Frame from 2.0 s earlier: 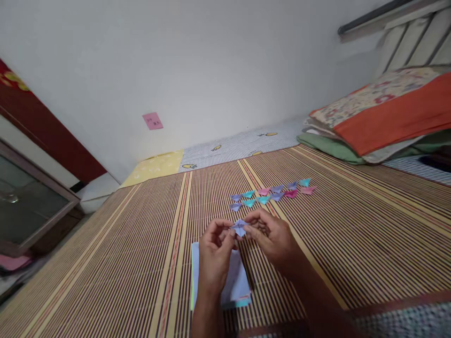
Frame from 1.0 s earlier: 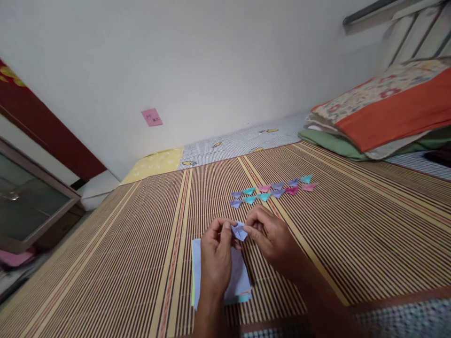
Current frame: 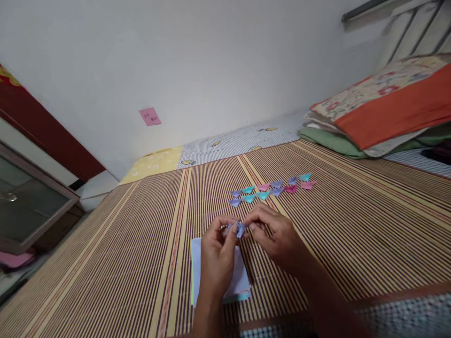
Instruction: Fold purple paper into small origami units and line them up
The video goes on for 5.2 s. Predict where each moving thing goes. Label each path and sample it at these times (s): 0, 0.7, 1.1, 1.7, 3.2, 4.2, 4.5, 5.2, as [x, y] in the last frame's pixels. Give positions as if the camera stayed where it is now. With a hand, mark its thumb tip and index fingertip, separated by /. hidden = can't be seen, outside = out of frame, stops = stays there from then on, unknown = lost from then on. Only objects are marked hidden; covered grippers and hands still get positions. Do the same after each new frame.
right hand: [252, 224]/[247, 230] [249, 226]/[243, 229] [248, 223]/[247, 234] [248, 224]/[245, 236] [244, 230]/[236, 234] [247, 226]/[243, 235] stops

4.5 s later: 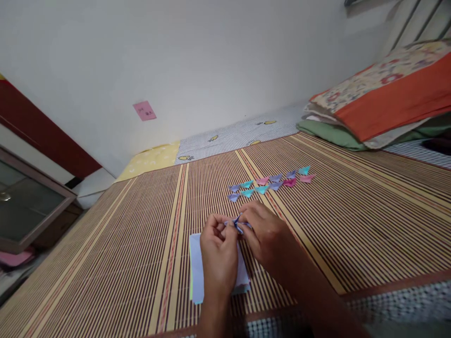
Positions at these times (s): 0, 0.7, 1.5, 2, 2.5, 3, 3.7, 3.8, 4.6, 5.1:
left hand: [235, 218]/[233, 225] [238, 218]/[236, 228] [243, 227]/[245, 232] [241, 224]/[245, 229] [239, 226]/[246, 229] [239, 224]/[245, 227] [237, 223]/[243, 227] [238, 223]/[244, 227] [241, 226]/[246, 229] [240, 226]/[246, 231]
right hand: [245, 220]/[240, 228] [246, 218]/[242, 230] [247, 221]/[248, 232] [255, 216]/[254, 224] [253, 219]/[253, 224] [256, 220]/[246, 222] [254, 222]/[248, 223] [252, 221]/[250, 226] stops

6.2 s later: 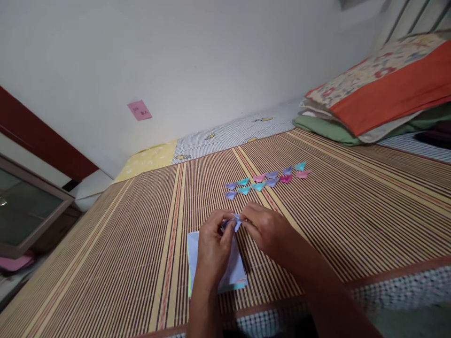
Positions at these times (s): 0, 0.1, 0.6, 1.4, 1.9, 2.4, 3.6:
small purple origami unit: [235, 222] [233, 221] [230, 221] [228, 222] [226, 216] [233, 217] [233, 215]
left hand: [235, 221]/[238, 221] [234, 220]/[231, 209] [224, 215]/[224, 223] [220, 217]/[219, 224] [214, 216]/[217, 222] [223, 216]/[222, 223] [219, 218]/[220, 225]
right hand: [244, 220]/[243, 228] [245, 219]/[245, 229] [241, 220]/[242, 232] [241, 221]/[239, 231] [247, 207]/[246, 207] [242, 215]/[242, 219] [244, 212]/[240, 210]

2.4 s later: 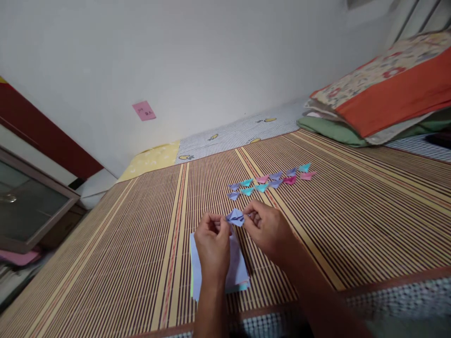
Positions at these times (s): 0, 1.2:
right hand: [245, 216]/[245, 220] [248, 212]/[243, 210]

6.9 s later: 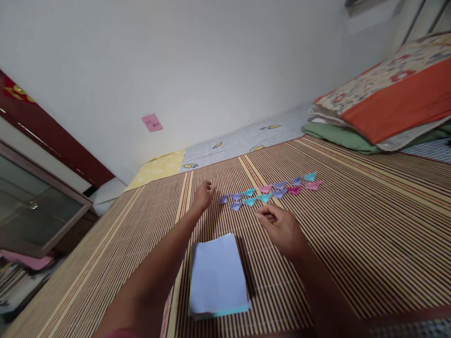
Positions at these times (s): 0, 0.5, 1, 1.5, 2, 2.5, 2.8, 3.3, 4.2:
purple paper sheet: [218, 275] [218, 275] [218, 275] [218, 275] [218, 275] [218, 275] [219, 275] [219, 277] [212, 283]
stack of colored paper: [218, 278] [218, 278] [218, 278] [218, 278] [218, 278] [218, 278] [220, 279] [219, 283] [213, 295]
left hand: [218, 188]/[214, 185] [210, 260]/[214, 262] [233, 304]/[233, 266] [229, 304]/[232, 263] [231, 302]/[232, 267] [234, 303]/[230, 267] [237, 302]/[234, 272] [200, 266]/[196, 254] [187, 269]/[189, 265]
right hand: [258, 214]/[257, 219] [240, 264]/[233, 266] [247, 258]/[245, 263] [245, 256]/[244, 259] [244, 259]/[243, 262] [244, 257]/[241, 259] [241, 256]/[232, 242] [240, 263]/[230, 245] outside

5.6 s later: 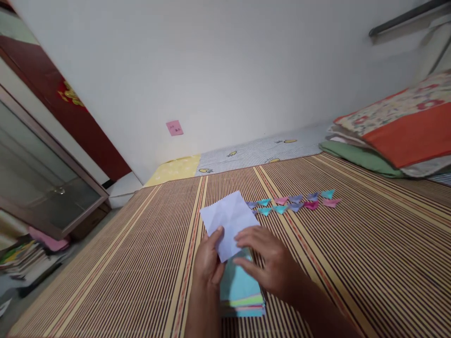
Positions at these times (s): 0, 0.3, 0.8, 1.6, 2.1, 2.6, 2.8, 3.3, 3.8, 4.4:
purple paper sheet: [229, 223] [245, 228] [271, 246] [262, 238] [264, 227] [250, 230] [252, 226] [254, 227] [254, 230] [255, 231]
left hand: [228, 224]/[226, 221] [237, 228]/[237, 226] [238, 242]/[243, 245] [250, 232]/[247, 242] [259, 239]/[257, 243] [234, 223]/[244, 219] [238, 225]/[246, 221] [244, 226]/[251, 225] [247, 227]/[253, 229] [252, 229]/[257, 230]
right hand: [243, 246]/[242, 247] [257, 222]/[255, 220] [279, 224]/[284, 234] [268, 222]/[266, 227] [270, 224]/[269, 231] [260, 232]/[262, 242] [262, 228]/[263, 237] [262, 226]/[267, 237] [261, 228]/[269, 239] [264, 225]/[269, 227]

